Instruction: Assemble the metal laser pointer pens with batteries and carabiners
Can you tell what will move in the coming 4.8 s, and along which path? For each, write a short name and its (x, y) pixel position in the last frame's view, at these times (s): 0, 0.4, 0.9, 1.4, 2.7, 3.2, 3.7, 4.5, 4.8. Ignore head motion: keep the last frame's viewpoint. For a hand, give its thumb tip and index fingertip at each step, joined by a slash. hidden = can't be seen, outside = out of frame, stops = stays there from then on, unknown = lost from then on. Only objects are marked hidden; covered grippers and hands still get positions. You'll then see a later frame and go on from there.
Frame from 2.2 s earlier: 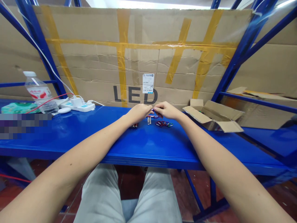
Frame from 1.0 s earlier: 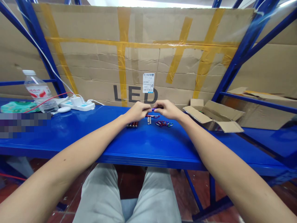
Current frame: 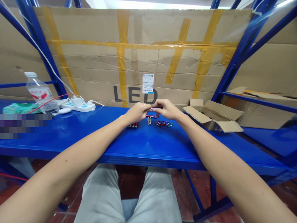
right hand: (152, 110)/(155, 110) (154, 108)/(156, 112) (152, 112)/(155, 110) (152, 111)/(158, 112) (153, 112)/(155, 112) (153, 111)/(159, 112) (151, 112)/(155, 111) (154, 114)/(158, 114) (154, 114)/(157, 116)

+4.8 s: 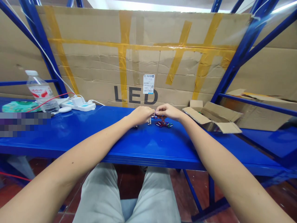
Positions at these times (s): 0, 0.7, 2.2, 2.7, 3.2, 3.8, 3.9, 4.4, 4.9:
right hand: (154, 114)/(157, 116) (155, 113)/(155, 111) (153, 113)/(158, 117) (154, 115)/(157, 111) (154, 113)/(158, 115) (155, 114)/(159, 116) (155, 114)/(158, 116) (155, 113)/(161, 115) (155, 111)/(157, 116)

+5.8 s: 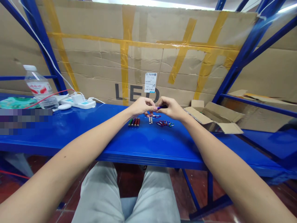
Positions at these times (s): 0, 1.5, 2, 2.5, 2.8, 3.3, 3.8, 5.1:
blue-purple laser pointer pen: (161, 107) (159, 111) (159, 114) (160, 111) (159, 111) (159, 112) (159, 112) (162, 113)
left hand: (161, 109)/(154, 109) (154, 111)/(154, 112) stops
right hand: (155, 111)/(161, 107) (156, 113)/(158, 112) (156, 115)/(160, 116) (157, 117)/(160, 109) (157, 115)/(161, 111) (156, 111)/(159, 113) (158, 115)/(160, 110) (161, 113)/(158, 111)

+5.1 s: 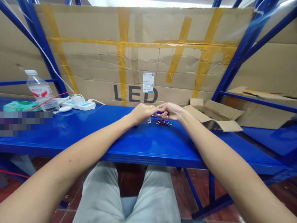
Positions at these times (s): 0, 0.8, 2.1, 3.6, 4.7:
blue-purple laser pointer pen: (159, 112) (160, 112) (155, 110) (155, 106) (156, 110)

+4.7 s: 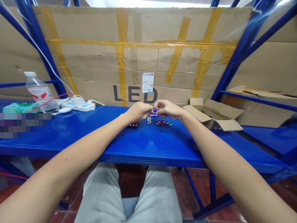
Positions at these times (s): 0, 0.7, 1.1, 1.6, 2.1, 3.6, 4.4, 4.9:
blue-purple laser pointer pen: (155, 110) (155, 109) (157, 112) (158, 106) (155, 109) (154, 114) (151, 123) (149, 128)
left hand: (151, 111)/(151, 113) (152, 110)/(150, 112) (152, 111)/(150, 114) (154, 108)/(151, 111) (153, 109)/(151, 112) (143, 110)/(144, 112) (137, 109)/(141, 110) (139, 114)/(142, 115)
right hand: (155, 114)/(156, 108) (154, 109)/(155, 109) (153, 110)/(157, 112) (154, 109)/(155, 107) (153, 108)/(157, 111) (151, 108)/(150, 109) (147, 123)/(148, 122) (144, 126)/(144, 125)

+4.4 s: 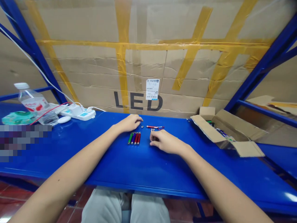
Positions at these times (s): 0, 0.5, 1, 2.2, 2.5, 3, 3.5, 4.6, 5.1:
blue-purple laser pointer pen: (154, 139) (152, 144) (156, 145) stops
small open cardboard box of laser pointers: (226, 132) (226, 132) hidden (178, 117) (174, 115) (172, 115) (173, 115) (178, 116) (177, 116)
left hand: (139, 122)/(143, 122) (142, 127)/(145, 127) (135, 125)/(139, 126) (165, 113)/(167, 113) (174, 109)/(177, 111) (182, 114)/(189, 116) (186, 122)/(190, 121) (172, 117)/(174, 120) (169, 118)/(171, 120)

